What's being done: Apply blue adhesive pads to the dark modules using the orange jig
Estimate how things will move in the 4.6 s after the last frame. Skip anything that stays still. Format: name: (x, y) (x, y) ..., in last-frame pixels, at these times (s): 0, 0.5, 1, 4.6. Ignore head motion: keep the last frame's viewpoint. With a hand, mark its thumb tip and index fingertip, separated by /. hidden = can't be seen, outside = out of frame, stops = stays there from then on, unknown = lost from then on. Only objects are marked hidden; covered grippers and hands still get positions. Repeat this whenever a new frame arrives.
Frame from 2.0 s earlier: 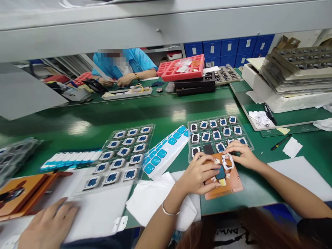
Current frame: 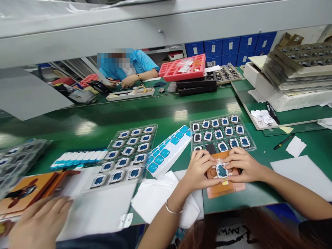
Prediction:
dark module with white frame: (222, 170) (226, 169) (225, 158) hidden
blue adhesive pad: (222, 171) (223, 164) (225, 158) hidden
left hand: (225, 181)/(219, 165) (224, 176)/(223, 170) (218, 160)/(219, 156) (186, 136)/(184, 126)
right hand: (226, 179)/(224, 171) (230, 165)/(225, 164) (230, 153)/(226, 150) unknown

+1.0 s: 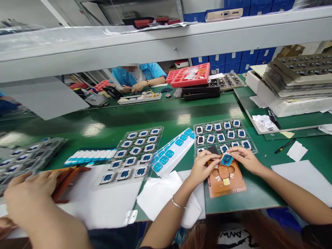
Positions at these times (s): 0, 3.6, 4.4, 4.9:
dark module with white frame: (227, 160) hidden hidden (213, 150)
dark module with white frame: (200, 151) hidden hidden (236, 149)
left hand: (220, 161)/(221, 157) (190, 139)/(188, 129) (194, 141)/(196, 136) (217, 176)/(225, 179)

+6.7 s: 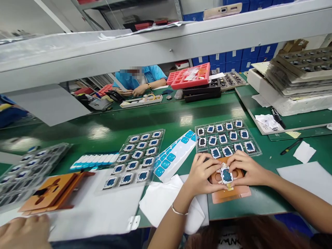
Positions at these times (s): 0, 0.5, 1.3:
dark module with white frame: (226, 175) (226, 175) (232, 164)
blue adhesive pad: (226, 176) (226, 176) (232, 164)
left hand: (230, 191)/(224, 167) (230, 186)/(224, 171) (226, 181)/(229, 167)
right hand: (230, 188)/(229, 175) (230, 186)/(231, 177) (236, 172)/(234, 158)

